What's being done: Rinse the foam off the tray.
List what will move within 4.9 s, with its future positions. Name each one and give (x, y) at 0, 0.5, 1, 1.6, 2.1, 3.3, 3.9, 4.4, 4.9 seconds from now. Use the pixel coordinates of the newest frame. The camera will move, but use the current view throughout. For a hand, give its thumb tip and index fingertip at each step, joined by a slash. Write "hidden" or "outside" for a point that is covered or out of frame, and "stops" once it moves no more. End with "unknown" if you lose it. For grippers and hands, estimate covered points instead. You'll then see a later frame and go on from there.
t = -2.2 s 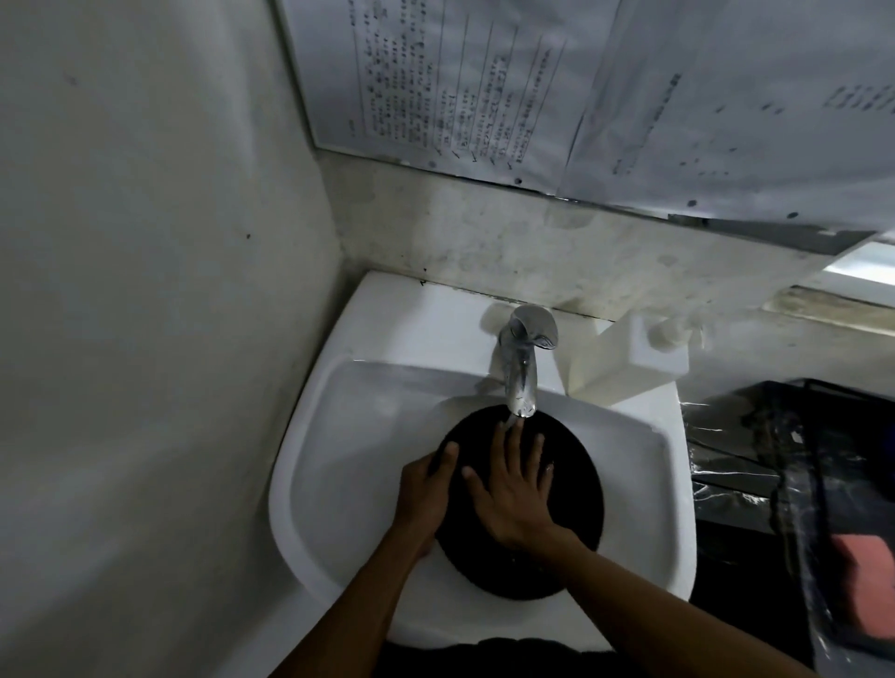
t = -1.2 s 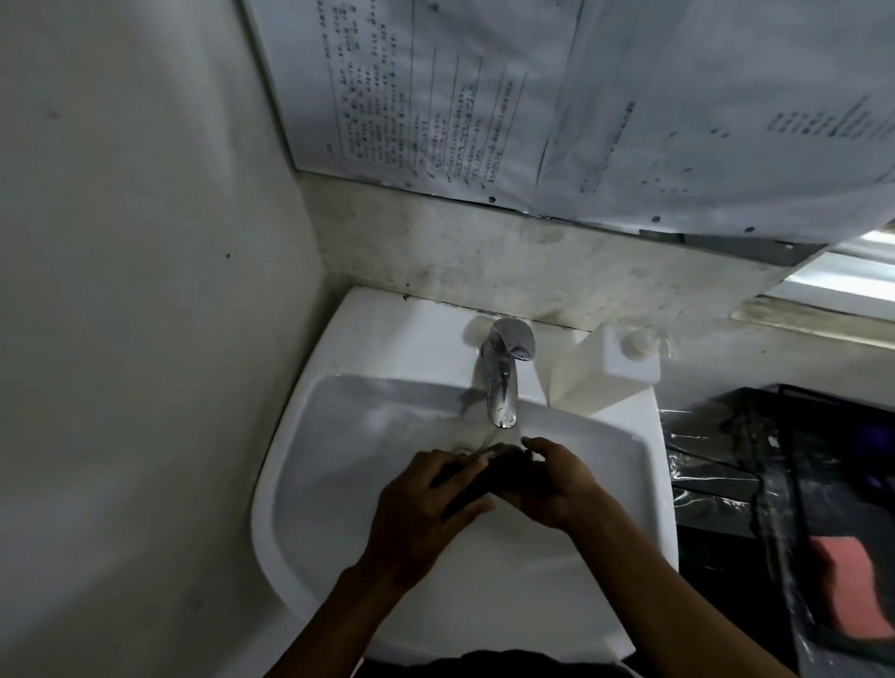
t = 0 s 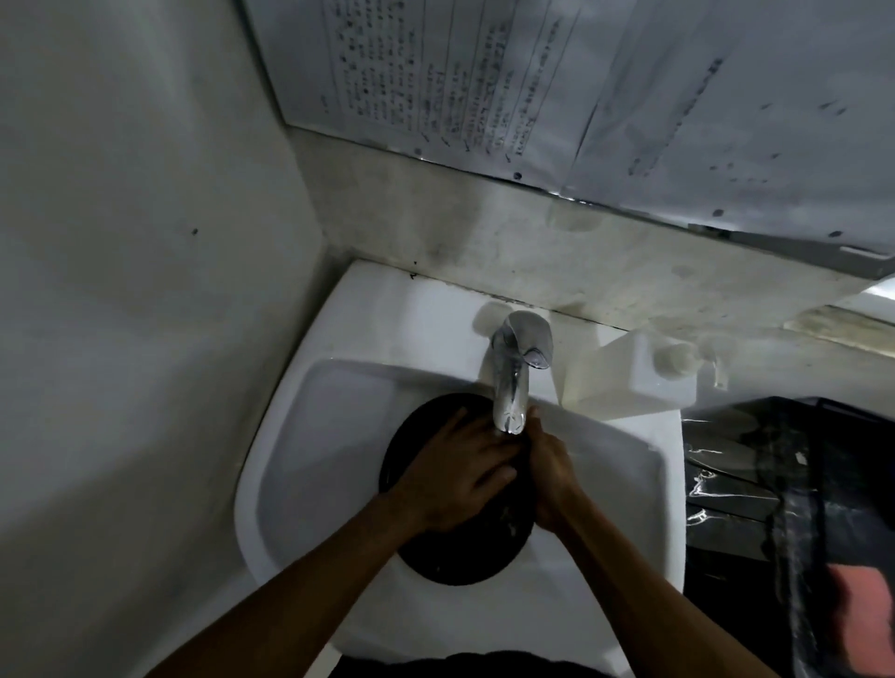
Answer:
round black tray: (457, 489) (454, 508) (463, 495) (446, 481) (459, 506) (450, 492) (451, 484) (460, 504) (462, 486)
left hand: (512, 465)/(524, 427) (486, 416)/(452, 431) (411, 403)/(416, 442) (376, 415)/(393, 436) (474, 429)/(448, 404) (529, 479)/(510, 425) (404, 385)/(404, 431) (398, 424)/(398, 425) (429, 382)/(428, 422)
right hand: (529, 408)/(496, 427) (474, 408)/(475, 414) (426, 475)/(424, 422) (485, 448)/(511, 419) (526, 432)/(501, 463) (509, 439)/(489, 430) (497, 432)/(489, 426) (502, 448)/(484, 431) (495, 438)/(488, 424)

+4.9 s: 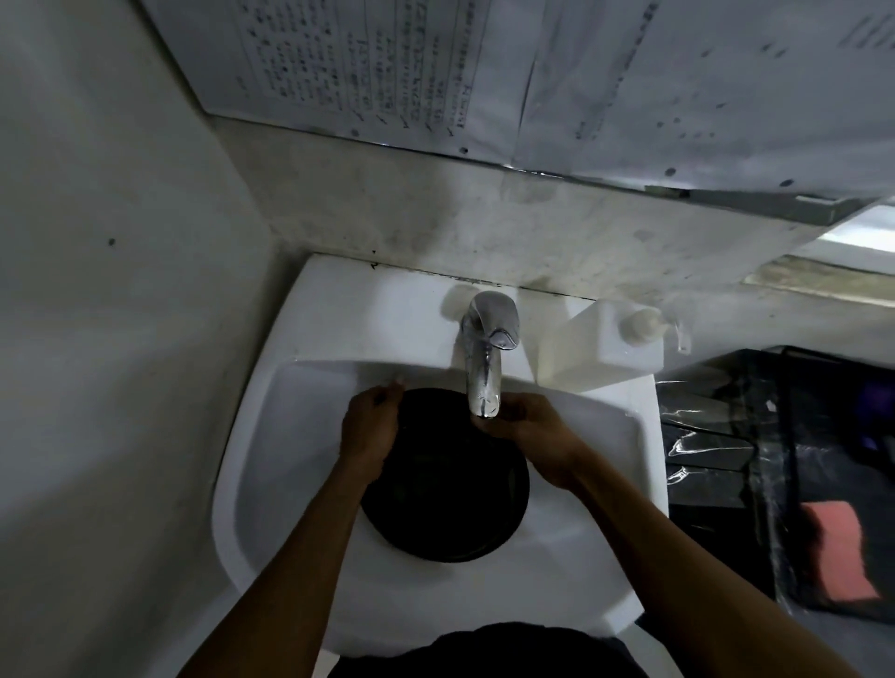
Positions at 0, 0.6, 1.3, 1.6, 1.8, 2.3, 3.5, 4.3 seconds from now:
round black tray: (446, 474) (452, 481) (437, 483) (489, 503) (491, 485) (400, 482) (350, 489) (456, 496)
chrome faucet lever: (495, 319) (495, 319) (495, 319) (495, 319) (495, 319) (495, 319) (492, 339) (498, 345)
left hand: (402, 373)/(405, 414) (403, 413)/(384, 411) (495, 435)/(492, 404) (463, 388)/(473, 411) (461, 422)/(465, 445) (352, 452)/(351, 406) (290, 550)/(303, 482) (373, 509)/(368, 479)
right hand: (473, 423)/(466, 409) (476, 423)/(464, 412) (486, 421)/(476, 425) (493, 427)/(477, 430) (486, 477)/(473, 454) (498, 520)/(490, 487) (496, 378)/(501, 412) (562, 519)/(539, 504)

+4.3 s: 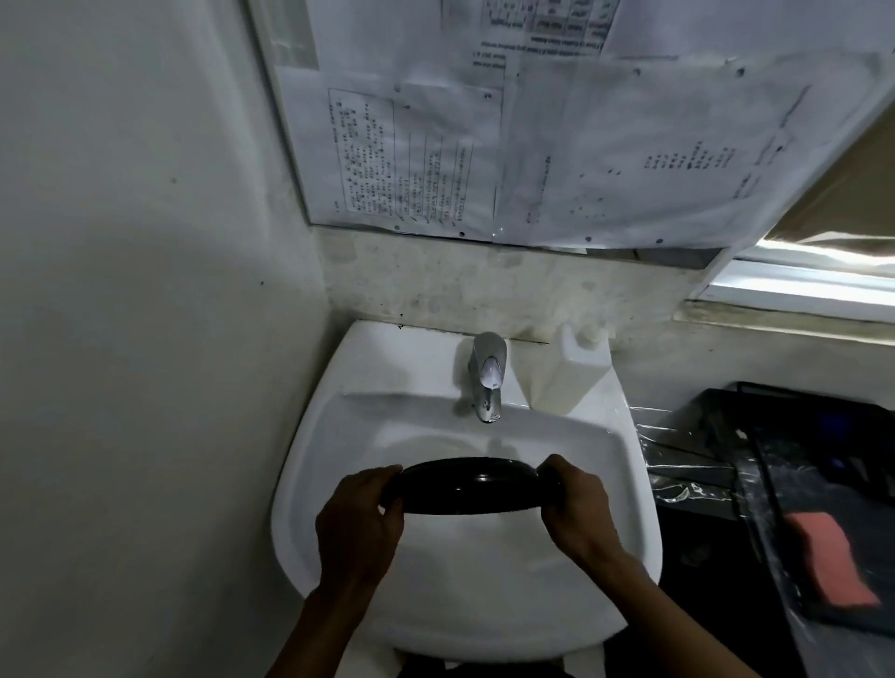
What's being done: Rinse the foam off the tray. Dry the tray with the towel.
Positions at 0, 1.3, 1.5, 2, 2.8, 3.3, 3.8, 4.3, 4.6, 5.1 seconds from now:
round black tray: (470, 485) (615, 498) (721, 550) (878, 623) (879, 516) outside outside outside outside outside
purple and dark gray towel: (849, 442) (849, 442) (849, 442) (849, 442) (849, 442) (830, 445) outside outside outside outside
left hand: (404, 496)/(400, 469) (544, 527)/(542, 502) (635, 564)/(639, 548) (809, 657)/(805, 634) (859, 556)/(839, 538) outside outside outside outside outside
right hand: (559, 507)/(539, 493) (687, 581)/(670, 549) (805, 621)/(776, 608) outside outside (870, 458)/(879, 451) outside outside outside outside

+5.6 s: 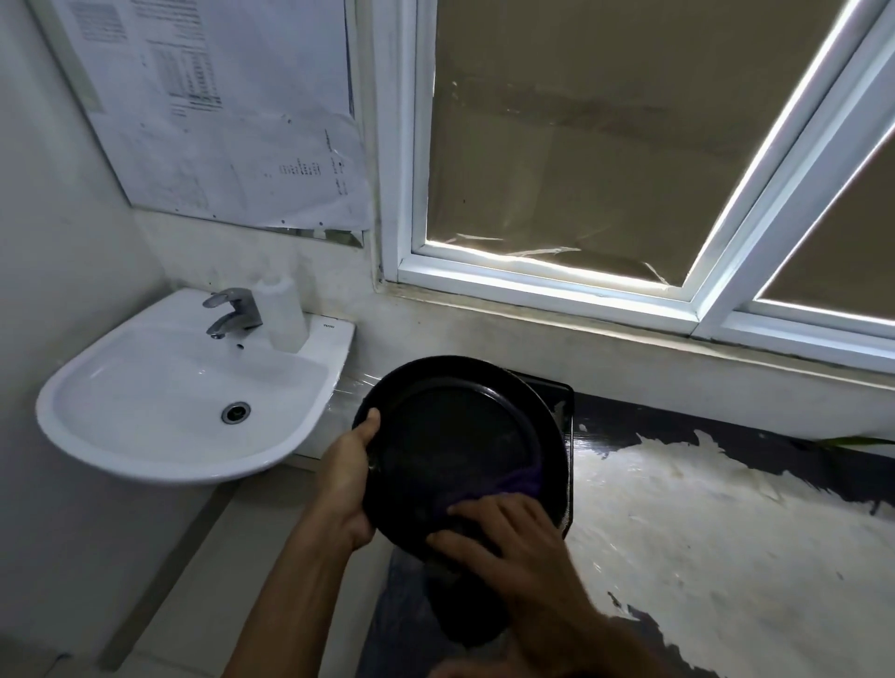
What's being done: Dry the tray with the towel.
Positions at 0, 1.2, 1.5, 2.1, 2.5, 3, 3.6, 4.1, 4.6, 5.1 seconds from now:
round black tray: (460, 459) (472, 457) (472, 453) (454, 478) (462, 494) (431, 494) (449, 505) (459, 559) (426, 522) (531, 564)
purple and dark gray towel: (480, 538) (537, 505) (490, 509) (527, 512) (448, 548) (532, 495) (535, 535) (565, 519) (593, 506) (490, 472)
left hand: (386, 405)/(410, 421) (384, 384)/(405, 400) (426, 433)/(422, 423) (377, 422)/(403, 426) (391, 478)/(398, 469) (355, 464)/(376, 459) (369, 495)/(372, 456) (371, 532)/(397, 473) (353, 513)/(370, 464) (441, 496)/(466, 478)
right hand: (439, 606)/(431, 539) (505, 521)/(499, 515) (428, 524)/(432, 489) (500, 546)/(495, 539) (419, 565)/(417, 539) (518, 545)/(510, 540) (500, 588)/(493, 574) (567, 575)/(553, 570) (617, 490)/(564, 448) (481, 470)/(497, 440)

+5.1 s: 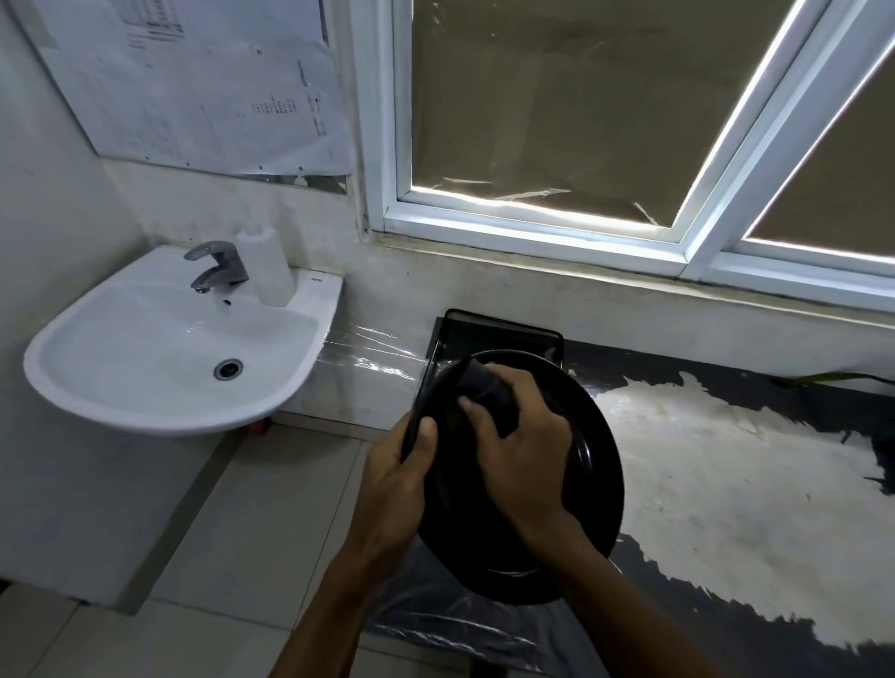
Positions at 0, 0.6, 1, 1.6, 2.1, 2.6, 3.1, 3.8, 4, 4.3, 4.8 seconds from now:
round black tray: (517, 477) (463, 434) (529, 459) (478, 418) (455, 338) (566, 459) (734, 355) (799, 403) (808, 421) (870, 447) (711, 398)
purple and dark gray towel: (478, 398) (497, 490) (476, 360) (564, 333) (505, 471) (712, 453) (796, 466) outside (858, 397) (796, 397) (821, 437)
left hand: (430, 418)/(454, 403) (369, 391)/(394, 377) (463, 417)/(485, 384) (401, 394)/(404, 351) (399, 395)/(359, 360) (545, 401)/(515, 329) (674, 331)/(680, 350) (803, 393)/(799, 377) (826, 402)/(828, 387) (844, 403)/(830, 386) (698, 439)/(679, 442)
right hand: (469, 395)/(484, 366) (511, 507)/(471, 479) (483, 381)/(470, 335) (569, 294)/(574, 299) (494, 425)/(498, 426) (680, 430)/(671, 405) (807, 418)/(810, 418) outside/(882, 346) (861, 385)/(808, 363) (799, 380)/(765, 385) (829, 420)/(760, 404)

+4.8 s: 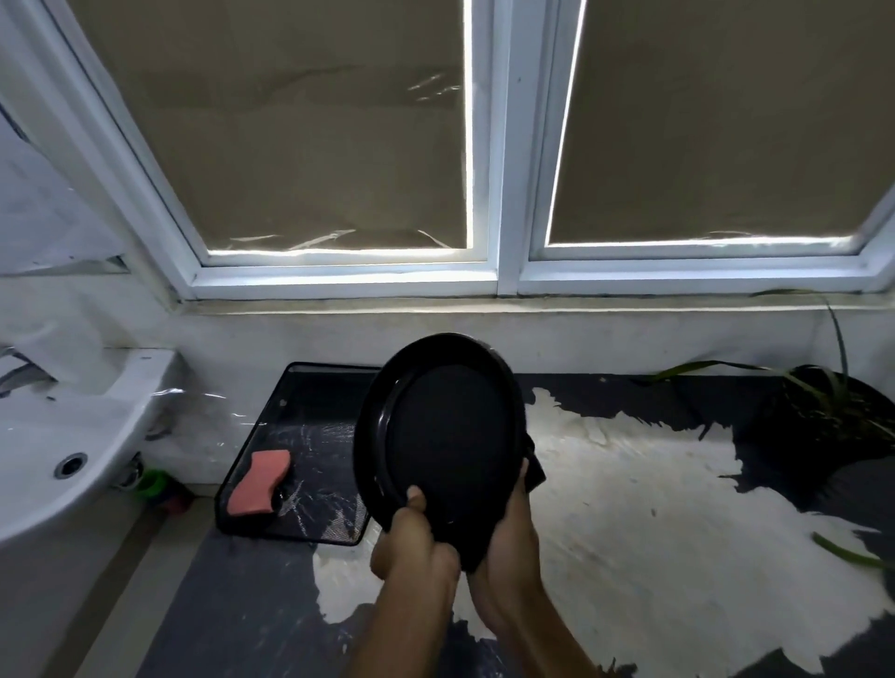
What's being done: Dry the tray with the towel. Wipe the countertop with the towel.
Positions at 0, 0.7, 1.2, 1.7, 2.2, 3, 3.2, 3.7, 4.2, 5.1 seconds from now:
round black tray: (441, 440) (474, 523) (408, 524) (436, 568) (431, 577) (423, 585) stops
purple and dark gray towel: (520, 475) (496, 511) (423, 554) (494, 649) (524, 673) (617, 457) (579, 469) (537, 448) (576, 414) (594, 455)
left hand: (430, 489)/(421, 494) (416, 480)/(420, 489) (320, 490)/(352, 511) (370, 536)/(382, 545) (362, 568)/(364, 588) (582, 571)/(534, 495) (572, 580)/(533, 505) (584, 574)/(534, 502) (591, 574)/(539, 528) (587, 568)/(535, 519)
right hand: (515, 457)/(472, 444) (440, 463)/(434, 440) (383, 560)/(387, 582) (477, 617)/(485, 643) (513, 618)/(519, 648) (577, 471)/(576, 438) (552, 505)/(533, 479) (525, 477)/(510, 445) (543, 425)/(551, 400) (565, 463)/(569, 437)

